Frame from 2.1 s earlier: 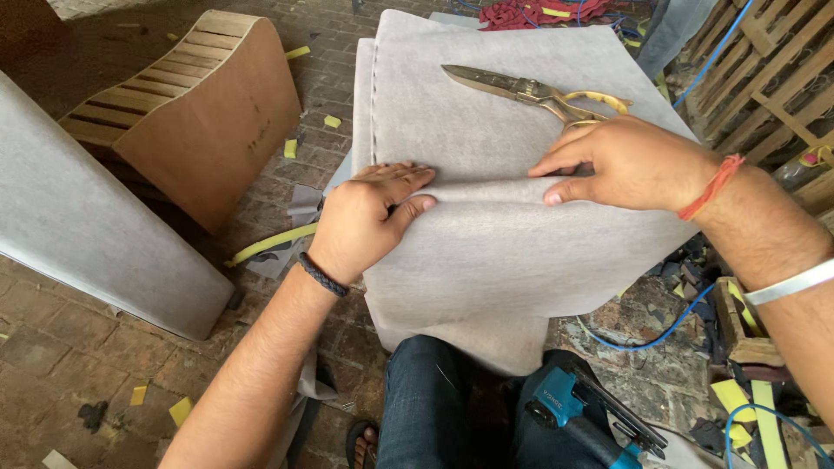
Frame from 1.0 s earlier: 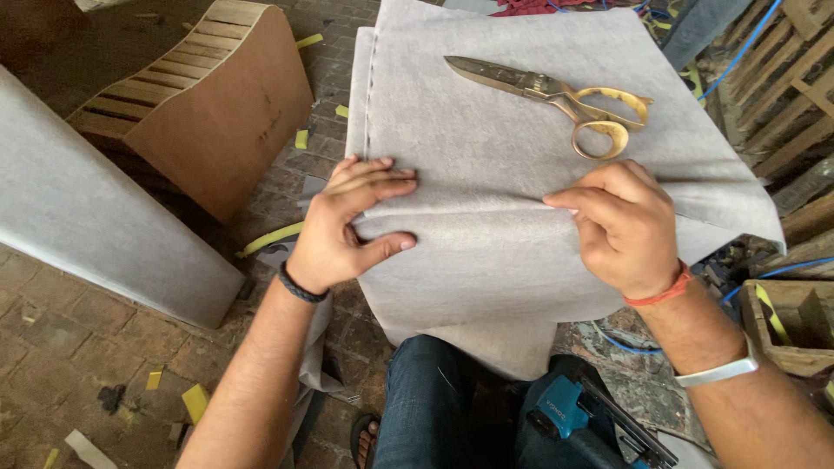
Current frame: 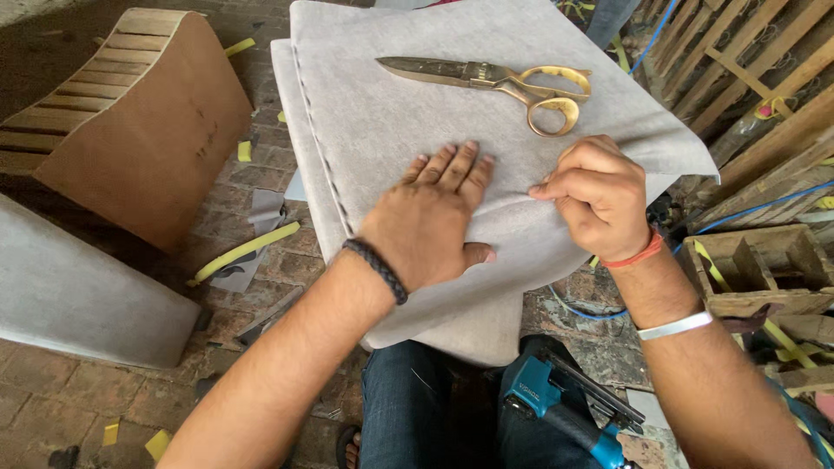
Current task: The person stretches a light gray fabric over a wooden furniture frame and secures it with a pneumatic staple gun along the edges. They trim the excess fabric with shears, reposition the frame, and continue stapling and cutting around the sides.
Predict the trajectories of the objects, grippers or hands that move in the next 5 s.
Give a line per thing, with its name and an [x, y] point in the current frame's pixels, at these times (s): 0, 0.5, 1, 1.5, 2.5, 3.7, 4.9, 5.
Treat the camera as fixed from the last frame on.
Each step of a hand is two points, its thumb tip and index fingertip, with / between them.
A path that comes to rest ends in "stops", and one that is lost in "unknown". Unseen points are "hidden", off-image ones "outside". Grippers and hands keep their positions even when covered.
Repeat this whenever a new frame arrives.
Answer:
blue pneumatic staple gun: [563, 406] [571, 407] [636, 334] [633, 198] [563, 210] [457, 251] [418, 265] [424, 262]
left hand: [496, 249]/[484, 147] [483, 240]/[512, 181] [477, 229]/[507, 180] [480, 231]/[506, 188] [443, 258]/[463, 194] [431, 264]/[413, 195] [416, 262]/[306, 166] [418, 264]/[302, 169]
right hand: [548, 184]/[535, 188] outside/[579, 403] [623, 355]/[611, 322] [597, 192]/[601, 197] [552, 196]/[547, 207] [466, 208]/[480, 232] [430, 221]/[443, 246] [437, 228]/[455, 253]

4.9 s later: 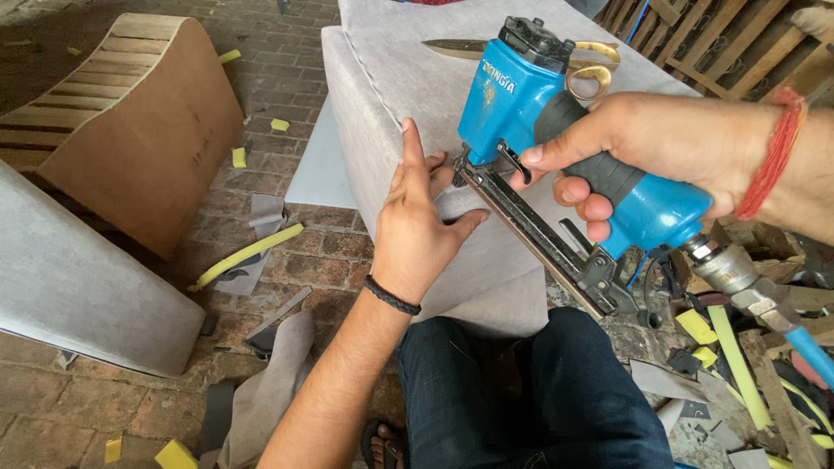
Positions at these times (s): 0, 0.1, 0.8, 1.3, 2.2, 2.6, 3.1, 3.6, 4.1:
blue pneumatic staple gun: [567, 163] [566, 164] [507, 85] [498, 88] [646, 349] [653, 346] [677, 347] stops
wooden box frame covered in light gray fabric: [456, 150] [456, 150] [456, 150] [456, 150] [456, 150] [456, 150] [528, 139] [513, 141] [477, 148]
left hand: [484, 215]/[399, 120] [486, 216]/[398, 121] [479, 222]/[395, 140] [476, 229]/[374, 147] [454, 220]/[426, 175] [437, 220]/[417, 184] [446, 217]/[420, 177] [458, 236]/[388, 183] [278, 151]/[257, 125]
right hand: [525, 157]/[527, 186] [529, 165]/[539, 191] [551, 144]/[540, 125] [547, 148]/[534, 127] [596, 390]/[579, 349] [596, 383]/[580, 354] [600, 321]/[588, 296] [645, 147]/[634, 164] [599, 274]/[606, 228]

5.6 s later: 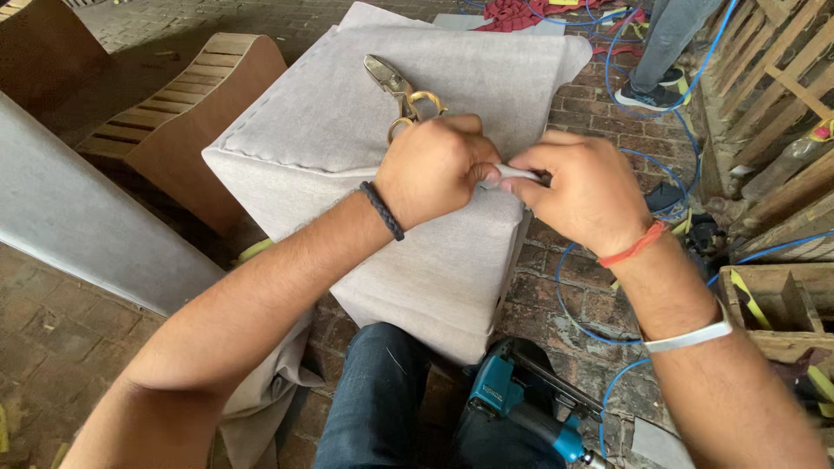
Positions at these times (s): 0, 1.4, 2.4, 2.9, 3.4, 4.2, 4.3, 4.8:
blue pneumatic staple gun: [524, 401] [524, 401] [589, 306] [593, 257] [556, 270] [620, 192] [601, 192] [584, 257]
wooden box frame covered in light gray fabric: [384, 169] [384, 169] [384, 169] [384, 169] [384, 169] [384, 169] [384, 169] [400, 177]
left hand: [497, 177]/[495, 167] [516, 242]/[499, 181] [478, 228]/[486, 178] [482, 238]/[495, 185] [456, 238]/[475, 178] [439, 235]/[436, 184] [441, 234]/[438, 183] [241, 131]/[237, 126]
right hand: [511, 188]/[512, 168] [510, 246]/[519, 247] [560, 327]/[569, 298] [553, 272]/[550, 252] [531, 291]/[530, 272] [599, 238]/[610, 211] [594, 241]/[620, 219] [583, 280]/[590, 290]

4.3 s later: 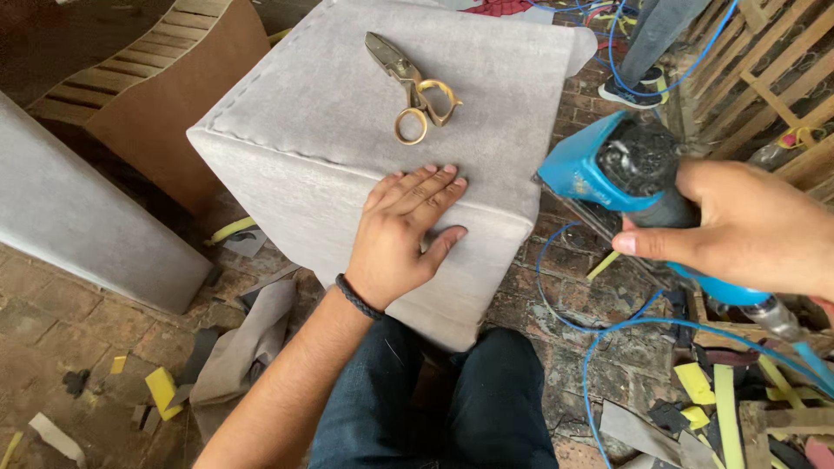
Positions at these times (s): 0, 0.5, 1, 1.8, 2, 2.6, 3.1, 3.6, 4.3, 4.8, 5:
blue pneumatic staple gun: [639, 202] [612, 264] [631, 251] [703, 181] [699, 180] [654, 182] [596, 180] [539, 184] [480, 188] [446, 188] [445, 190]
wooden box frame covered in light gray fabric: [391, 156] [409, 167] [432, 169] [414, 165] stops
left hand: [463, 232]/[465, 180] [239, 107]/[233, 101] [248, 173]/[243, 170] [498, 215]/[538, 184] [502, 214]/[539, 183] [510, 216]/[542, 185] [466, 231]/[478, 175] [461, 226]/[474, 177] [409, 215]/[418, 147] [400, 212]/[409, 151] [401, 213]/[410, 154]
right hand: [615, 246]/[639, 225] [601, 283]/[606, 293] [606, 257]/[614, 254] [656, 165]/[667, 196] [661, 167]/[682, 191] [610, 170]/[628, 200] [567, 162]/[580, 192] [520, 166]/[539, 195] [472, 163]/[488, 192] [440, 168]/[462, 193] [438, 167]/[459, 192]

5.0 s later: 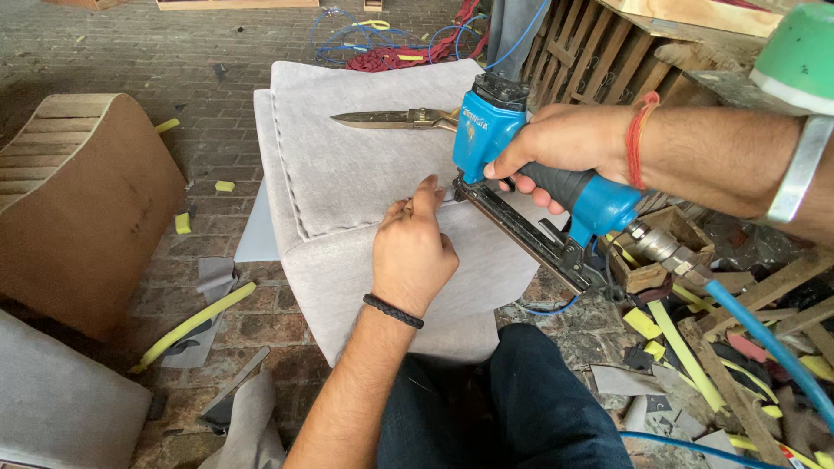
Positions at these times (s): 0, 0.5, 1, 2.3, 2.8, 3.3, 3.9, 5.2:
brass-handled shears: [420, 119] [420, 119] [420, 119] [420, 119] [420, 119] [420, 119] [420, 119] [395, 113]
blue pneumatic staple gun: [532, 175] [561, 312] [564, 376] [618, 304] stops
wooden box frame covered in light gray fabric: [387, 206] [387, 206] [387, 206] [387, 206] [387, 206] [401, 197] [463, 183] [449, 176]
left hand: [431, 233]/[433, 177] [420, 240]/[436, 194] [425, 236]/[436, 200] [474, 246]/[465, 189] [478, 243]/[467, 191] [269, 278]/[238, 258] [310, 139]/[317, 128] [396, 162]/[376, 158]
right hand: [481, 173]/[502, 189] [550, 346]/[568, 323] [545, 413]/[532, 369] [461, 168]/[452, 136] [490, 131]/[501, 99] [511, 158]/[522, 114] [551, 171]/[568, 140] [380, 278]/[411, 193]

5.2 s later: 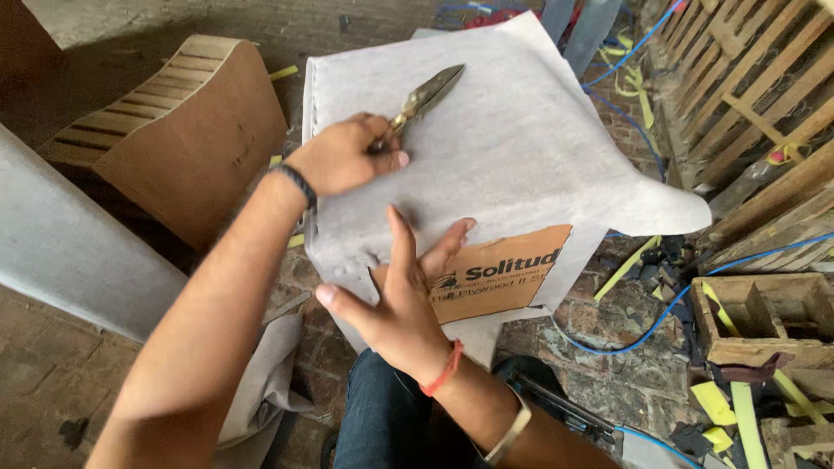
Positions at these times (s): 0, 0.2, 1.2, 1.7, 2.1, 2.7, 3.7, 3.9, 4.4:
brass-handled shears: [410, 109] [397, 148] [256, 120] [327, 126] [350, 101] [419, 158] [367, 96] [381, 105] [387, 100]
wooden box frame covered in light gray fabric: [456, 189] [468, 188] [380, 172] [424, 174] [455, 188] [463, 196] [439, 198] stops
left hand: [408, 161]/[394, 151] [414, 202]/[386, 183] [227, 117]/[219, 144] [291, 163]/[288, 169] [295, 118]/[299, 130] [403, 206]/[392, 207] [341, 126]/[327, 118] [402, 132]/[348, 95] [427, 127]/[403, 108]
right hand: [329, 287]/[404, 201] [403, 327]/[440, 240] [405, 90]/[434, 60] [528, 195]/[522, 171] [421, 300]/[482, 216] [651, 100]/[669, 96] [563, 261]/[620, 245] [568, 259]/[616, 236] [611, 286]/[649, 268]

